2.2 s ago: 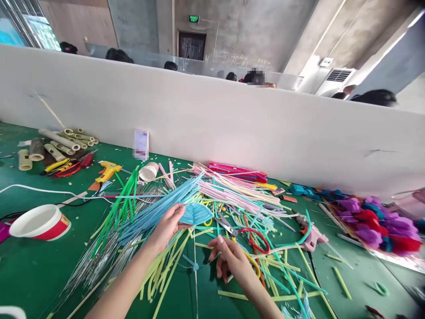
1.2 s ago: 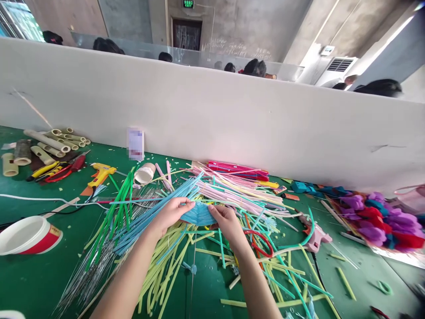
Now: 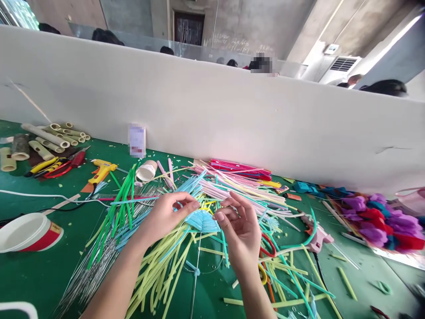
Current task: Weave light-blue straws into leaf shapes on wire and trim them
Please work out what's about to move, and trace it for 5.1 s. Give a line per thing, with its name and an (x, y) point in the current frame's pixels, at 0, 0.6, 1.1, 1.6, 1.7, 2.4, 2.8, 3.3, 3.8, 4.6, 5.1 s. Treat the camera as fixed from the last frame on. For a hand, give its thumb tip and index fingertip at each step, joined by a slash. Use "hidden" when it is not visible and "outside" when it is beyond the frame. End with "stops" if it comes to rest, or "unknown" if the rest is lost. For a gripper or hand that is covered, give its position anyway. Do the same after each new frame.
light-blue woven leaf on wire hoop: (203, 222) (203, 222) (203, 222) (203, 222) (203, 222) (203, 222) (203, 222) (203, 222) (203, 222) (193, 220) (202, 223)
light-blue straw: hidden hidden hidden hidden (207, 196) (263, 190) (272, 191) (278, 215) (271, 240) (280, 259) (255, 253)
left hand: (197, 203)/(199, 207) (206, 218)/(204, 220) (184, 201)/(182, 195) (181, 195)/(184, 197) (190, 199)/(193, 202) (173, 186)/(164, 202) (193, 212)/(183, 221) (189, 216)/(185, 224) (178, 220)/(177, 229) (175, 222)/(174, 229) (182, 224)/(182, 231)
right hand: (221, 213)/(231, 194) (216, 221)/(231, 201) (209, 220)/(211, 206) (206, 197)/(202, 195) (208, 192)/(202, 194) (272, 186)/(264, 188) (287, 186)/(271, 188) (299, 207)/(280, 213) (288, 228)/(277, 238) (303, 250)/(284, 255) (273, 242)/(257, 251)

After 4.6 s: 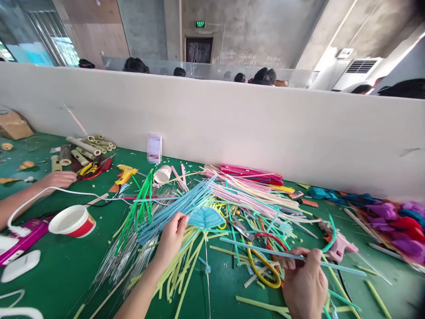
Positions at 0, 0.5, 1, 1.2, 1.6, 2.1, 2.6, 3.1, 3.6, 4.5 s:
light-blue woven leaf on wire hoop: (205, 218) (213, 221) (213, 228) (213, 228) (214, 228) (213, 231) (212, 230) (212, 230) (209, 231) (209, 236)
light-blue straw: (291, 257) (265, 250) (248, 245) (249, 244) (241, 242) (229, 240) (225, 240) (224, 240) (219, 234) (212, 245)
left hand: (188, 217)/(188, 225) (195, 219)/(195, 227) (193, 242)/(195, 242) (195, 237)/(196, 242) (198, 232)/(200, 233) (197, 232)/(203, 226) (202, 235)/(206, 233) (203, 237)/(213, 233) (208, 234)/(214, 233) (203, 246)/(208, 241)
right hand: (314, 247)/(295, 254) (282, 239)/(267, 249) (254, 235)/(251, 242) (252, 235)/(250, 242) (237, 243)/(236, 242) (234, 244)/(226, 241) (228, 243)/(221, 243) (226, 242)/(221, 240) (220, 236)/(214, 234) (219, 242)/(215, 239)

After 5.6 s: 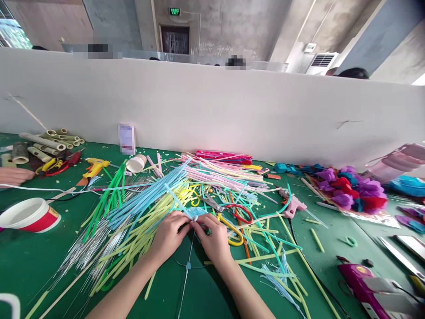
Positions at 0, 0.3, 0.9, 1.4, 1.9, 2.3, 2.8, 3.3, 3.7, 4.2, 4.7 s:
light-blue woven leaf on wire hoop: (195, 214) (195, 215) (195, 213) (197, 207) (197, 202) (192, 203) (188, 202) (187, 201) (187, 202) (193, 208) (200, 218)
light-blue straw: (184, 211) (188, 211) (183, 217) (175, 213) (171, 214) (169, 212) (163, 215) (163, 214) (164, 214) (166, 217) (178, 223)
left hand: (189, 222)/(193, 223) (193, 224)/(195, 214) (193, 222)/(191, 221) (185, 212)/(179, 212) (182, 214)/(177, 213) (176, 207)/(172, 194) (181, 211)/(184, 206) (183, 210)/(186, 209) (183, 211)/(184, 213) (188, 218)/(189, 214) (157, 197)/(162, 198)
right hand: (194, 223)/(192, 223) (195, 221)/(194, 224) (197, 218)/(196, 222) (211, 211)/(211, 214) (217, 210)/(216, 212) (212, 210)/(212, 210) (213, 209)/(209, 215) (206, 212)/(204, 213) (209, 211)/(208, 216) (201, 219)/(206, 211) (210, 216)/(216, 221)

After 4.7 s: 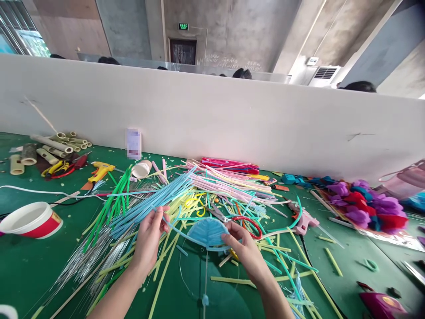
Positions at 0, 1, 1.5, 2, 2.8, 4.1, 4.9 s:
light-blue woven leaf on wire hoop: (208, 232) (207, 223) (209, 222) (211, 218) (215, 215) (186, 210) (192, 218)
light-blue straw: (185, 237) (192, 224) (208, 221) (203, 210) (205, 210) (179, 226) (169, 228)
left hand: (164, 208)/(169, 208) (162, 211)/(167, 201) (191, 239)/(194, 242) (185, 227)/(186, 214) (184, 227)/(181, 234) (183, 220)/(182, 222) (194, 231)/(194, 235)
right hand: (220, 231)/(225, 237) (221, 222)/(223, 224) (221, 221)/(224, 223) (225, 222)/(227, 223) (227, 224)/(228, 224) (200, 253)/(197, 236) (216, 227)/(211, 226)

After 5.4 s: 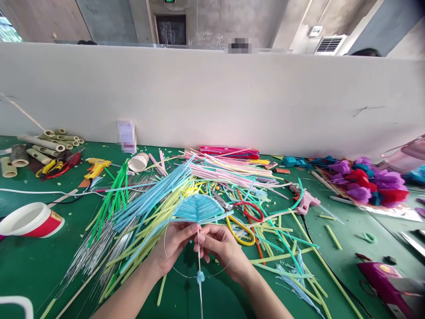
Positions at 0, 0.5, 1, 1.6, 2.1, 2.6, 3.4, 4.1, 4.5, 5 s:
light-blue woven leaf on wire hoop: (197, 209) (194, 207) (196, 209) (214, 205) (200, 211) (199, 215) (195, 216) (194, 216) (194, 218) (194, 214)
light-blue straw: (173, 221) (170, 223) (173, 226) (181, 227) (181, 240) (191, 242) (187, 245) (185, 248) (183, 248) (184, 244)
left hand: (200, 224)/(203, 235) (196, 223)/(197, 223) (196, 224)/(199, 222) (161, 198)/(172, 198) (215, 218)/(210, 194) (218, 210)/(215, 209) (219, 205)/(216, 208) (219, 206)/(216, 206) (218, 213)/(215, 210) (213, 211)/(214, 204)
right hand: (198, 234)/(196, 242) (205, 228)/(203, 226) (209, 224)/(207, 218) (229, 217)/(227, 215) (212, 213)/(216, 209) (216, 203)/(220, 196) (213, 198)/(214, 198) (217, 183)/(216, 199) (210, 195)/(214, 201) (207, 193)/(213, 201)

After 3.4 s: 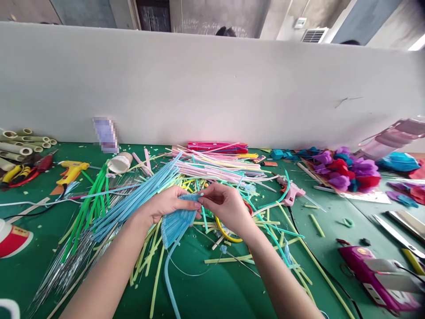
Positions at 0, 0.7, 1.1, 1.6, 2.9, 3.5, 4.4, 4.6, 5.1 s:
light-blue woven leaf on wire hoop: (179, 220) (178, 220) (177, 223) (178, 218) (163, 214) (170, 246) (166, 241) (167, 237) (170, 214)
left hand: (204, 207)/(202, 209) (203, 208)/(202, 207) (203, 216)/(201, 211) (198, 213)/(200, 205) (173, 206)/(167, 193) (184, 239)/(181, 219) (181, 231)/(186, 215) (187, 225)/(188, 216) (193, 205)/(189, 202)
right hand: (198, 199)/(200, 198) (202, 182)/(202, 199) (194, 196)/(199, 202) (191, 193)/(199, 202) (189, 224)/(187, 232) (186, 220)/(186, 227) (193, 221)/(190, 219) (209, 204)/(204, 195) (190, 196)/(189, 192)

